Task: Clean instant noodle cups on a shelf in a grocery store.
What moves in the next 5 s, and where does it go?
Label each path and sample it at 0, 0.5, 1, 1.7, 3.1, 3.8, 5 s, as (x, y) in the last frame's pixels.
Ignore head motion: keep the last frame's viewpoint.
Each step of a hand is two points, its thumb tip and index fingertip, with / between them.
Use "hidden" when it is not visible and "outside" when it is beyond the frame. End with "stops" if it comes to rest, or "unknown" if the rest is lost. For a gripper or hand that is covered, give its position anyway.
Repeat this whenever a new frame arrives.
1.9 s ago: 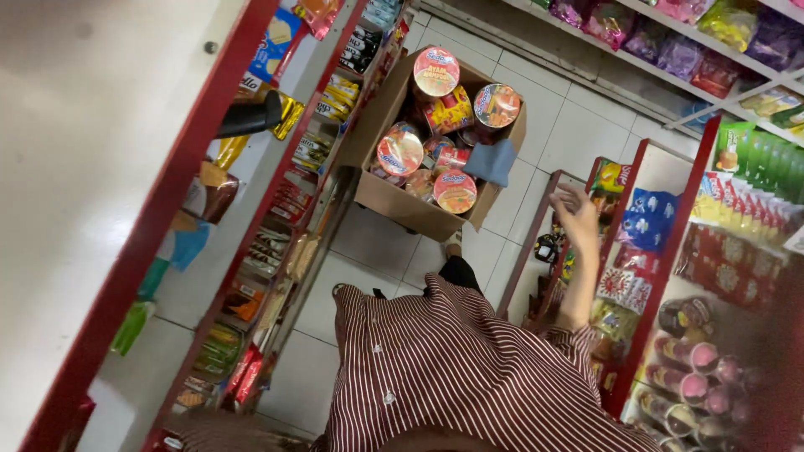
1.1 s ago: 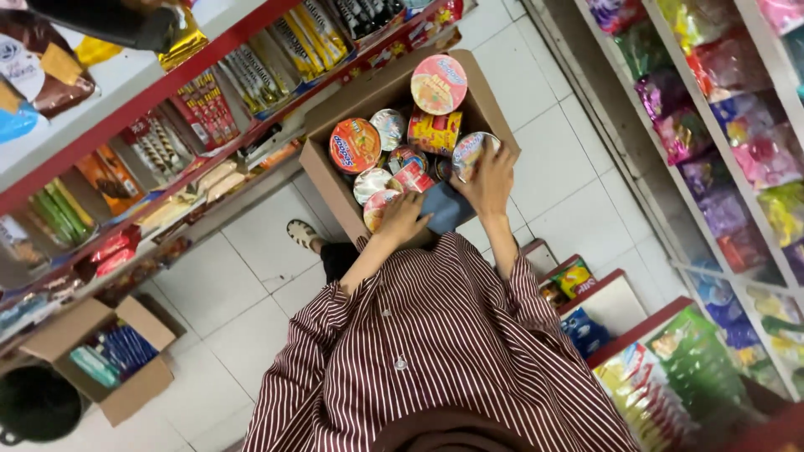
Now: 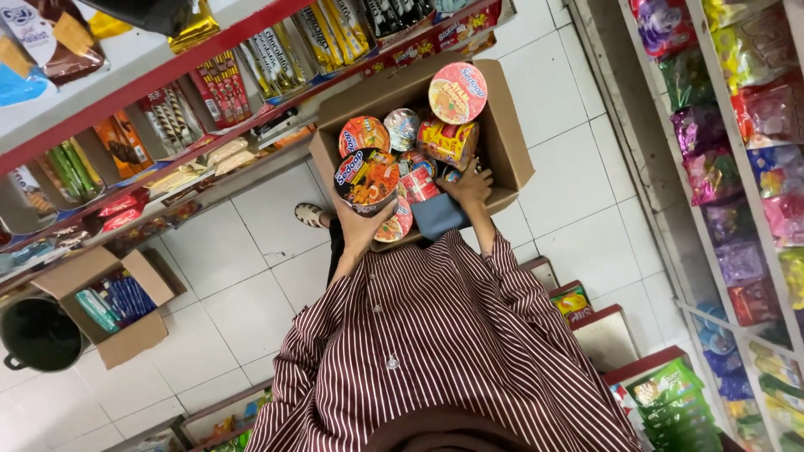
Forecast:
black Pop Mie noodle cup: hidden (461, 171) (524, 199) (460, 203) (306, 282) (290, 324) (172, 322)
black Sedaap noodle cup: (367, 181) (381, 177) (430, 179) (463, 196) stops
yellow Sedaap noodle cup: (447, 142) (409, 154) stops
blue cloth: (438, 216) (438, 216) (438, 216) (438, 216) (379, 218) (301, 238) (109, 371)
left hand: (393, 201)/(346, 178) (405, 202)/(354, 165) (440, 209)/(419, 143) (443, 243)/(458, 178) (321, 325)/(292, 254) (286, 381)/(281, 291) (219, 338)/(119, 296)
right hand: (436, 182)/(477, 156) (445, 196)/(483, 159) (538, 208)/(564, 204) (476, 206)/(498, 174) (392, 220)/(401, 174) (336, 242)/(336, 214) (144, 376)/(114, 336)

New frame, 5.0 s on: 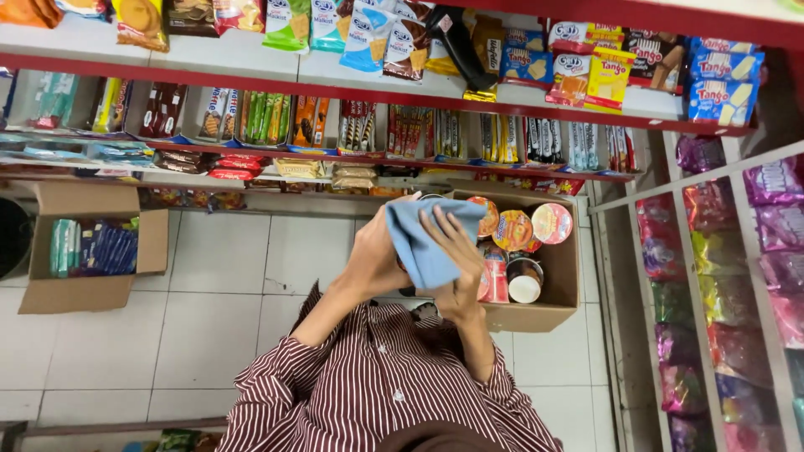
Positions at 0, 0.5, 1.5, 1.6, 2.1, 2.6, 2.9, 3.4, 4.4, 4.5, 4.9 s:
black Pop Mie noodle cup: (417, 239) (436, 239) (428, 253) (410, 246) (417, 235) (410, 216) (405, 219) (413, 237) (392, 225) (396, 231) (381, 214)
blue cloth: (431, 239) (551, 280) (549, 294) (548, 279) (450, 194) (429, 243) (431, 274) (444, 191) (420, 230) (423, 248) (448, 254)
left hand: (426, 268)/(415, 201) (433, 284)/(427, 197) (435, 292)/(430, 210) (416, 267)/(408, 196) (418, 227)/(399, 183) (418, 220)/(385, 184) (391, 206)/(382, 179) (382, 205)/(409, 193) (383, 210)/(378, 167) (375, 206)/(378, 171) (335, 199)/(358, 168)
right hand: (441, 255)/(427, 221) (562, 303)/(523, 268) (570, 290)/(534, 290) (588, 278)/(564, 254) (462, 222)/(453, 222) (437, 264)/(435, 225) (459, 299)/(432, 271) (463, 234)/(460, 206) (439, 255)/(436, 210) (446, 280)/(429, 231) (481, 255)/(465, 239)

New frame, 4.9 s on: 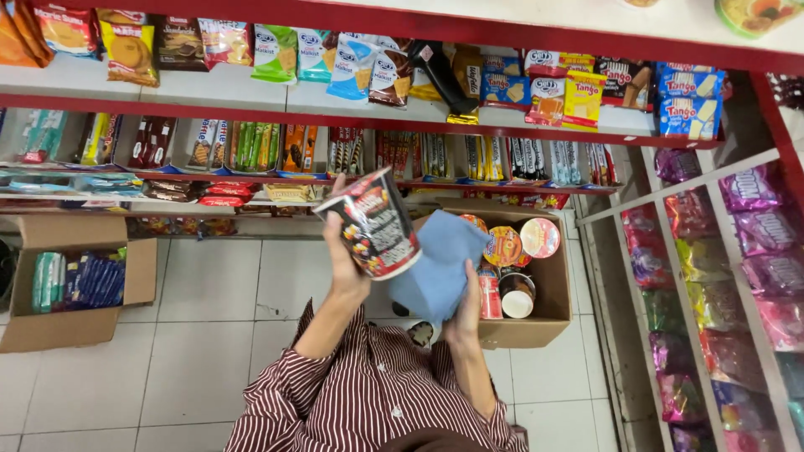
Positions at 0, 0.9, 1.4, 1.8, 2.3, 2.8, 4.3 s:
black Pop Mie noodle cup: (372, 226) (360, 213) (376, 216) (415, 238) (406, 241) (380, 217) (420, 250)
blue cloth: (438, 264) (393, 225) (419, 279) (456, 238) (454, 208) (451, 292) (448, 216)
left hand: (327, 212)/(349, 183) (352, 203)/(391, 208) (348, 200)/(380, 203) (406, 242)/(387, 205) (400, 223)/(388, 194) (346, 199)/(380, 192) (419, 232)/(402, 205)
right hand: (471, 265)/(455, 251) (401, 256)/(399, 212) (448, 276)/(416, 267) (463, 254)/(451, 237) (456, 240)/(474, 203) (475, 296)/(446, 277) (458, 242)/(458, 208)

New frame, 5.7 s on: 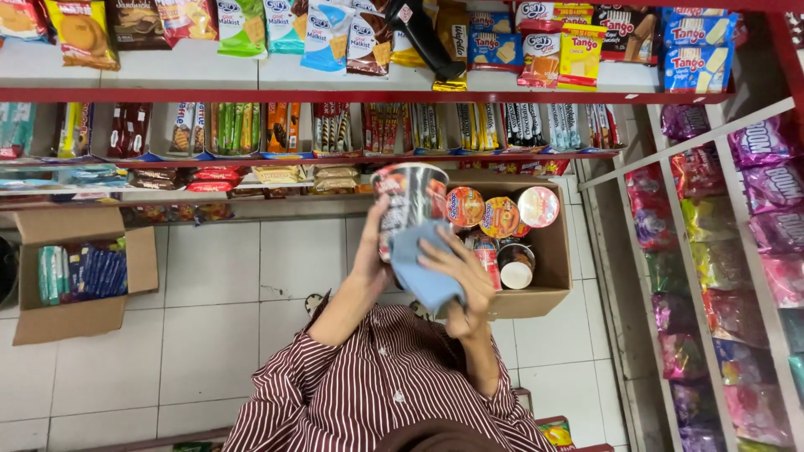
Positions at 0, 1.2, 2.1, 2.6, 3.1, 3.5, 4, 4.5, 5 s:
black Pop Mie noodle cup: (410, 211) (340, 204) (321, 207) (309, 208) (307, 197) (316, 193) (314, 192) (314, 191) (282, 206)
blue cloth: (427, 265) (519, 260) (495, 298) stops
black barcode scanner: (423, 38) (423, 38) (423, 38) (410, 34) (387, 171) (369, 217) (377, 217) (381, 217) (395, 47)
left hand: (384, 200)/(414, 201) (311, 202)/(341, 191) (295, 206)/(326, 190) (285, 222)/(286, 198) (282, 209)/(288, 186) (291, 207)/(290, 179) (290, 206)/(288, 176) (291, 207)/(283, 176) (259, 220)/(258, 192)
right hand: (444, 281)/(426, 255) (528, 271)/(534, 262) (501, 224)/(504, 216) (414, 62)/(438, 17) (443, 186)/(424, 161) (448, 228)/(413, 185) (449, 229)/(418, 185) (450, 232)/(416, 184) (412, 75)/(427, 69)

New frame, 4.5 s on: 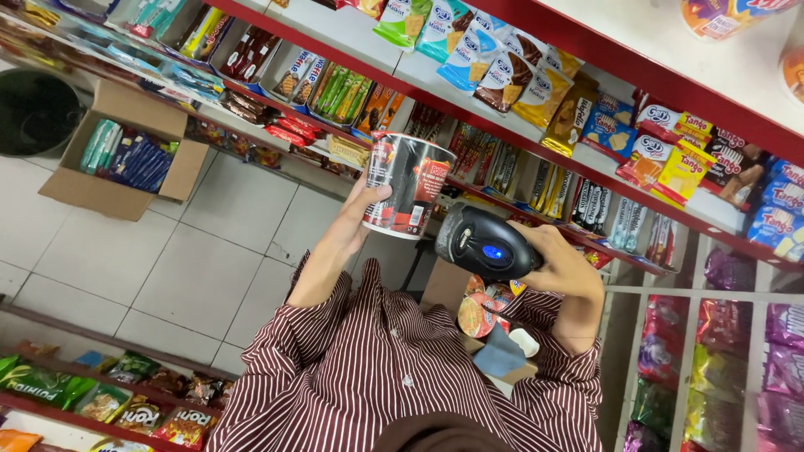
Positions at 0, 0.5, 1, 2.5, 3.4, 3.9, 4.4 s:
black Pop Mie noodle cup: (407, 185) (371, 183) (323, 160) outside outside outside outside
black barcode scanner: (486, 244) (556, 99) (553, 99) hidden hidden hidden hidden
left hand: (385, 190)/(383, 157) (351, 188)/(352, 161) (342, 193)/(293, 112) outside outside outside outside
right hand: (515, 279)/(504, 222) (542, 124)/(554, 124) (545, 113)/(585, 94) (593, 42)/outside outside outside outside

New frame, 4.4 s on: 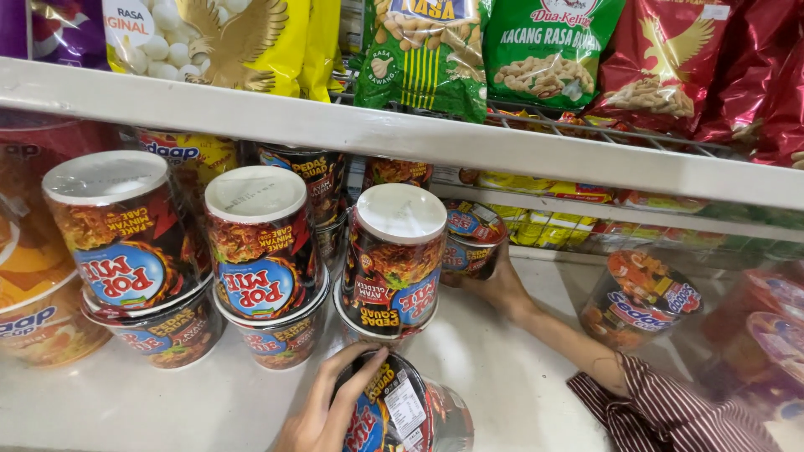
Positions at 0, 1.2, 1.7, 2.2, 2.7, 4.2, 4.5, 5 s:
black Pop Mie noodle cup: (404, 408) (382, 387) (361, 428) (479, 324) (498, 213) (453, 190) (353, 193) (353, 193)
black Pop Mie noodle cup: (471, 241) (408, 243) stops
black Pop Mie noodle cup: (393, 260) (393, 260) (393, 260) (393, 260) (393, 260) (393, 260) (393, 260) (240, 270)
black Pop Mie noodle cup: (374, 336) (374, 336) (374, 336) (374, 336) (374, 336) (374, 336) (374, 336) (253, 353)
left hand: (387, 421)/(378, 350) outside/(396, 352) outside/(383, 339) (429, 419)/(378, 337) (381, 385)/(368, 331) (383, 374)/(332, 317) (359, 361)/(269, 297) (335, 356)/(243, 290)
right hand: (447, 280)/(496, 222) (482, 328)/(458, 301) (495, 417)/(496, 268) (476, 364)/(482, 318) (487, 240)/(523, 202) (459, 238)/(502, 190) (384, 311)/(395, 237) (334, 258)/(344, 197)

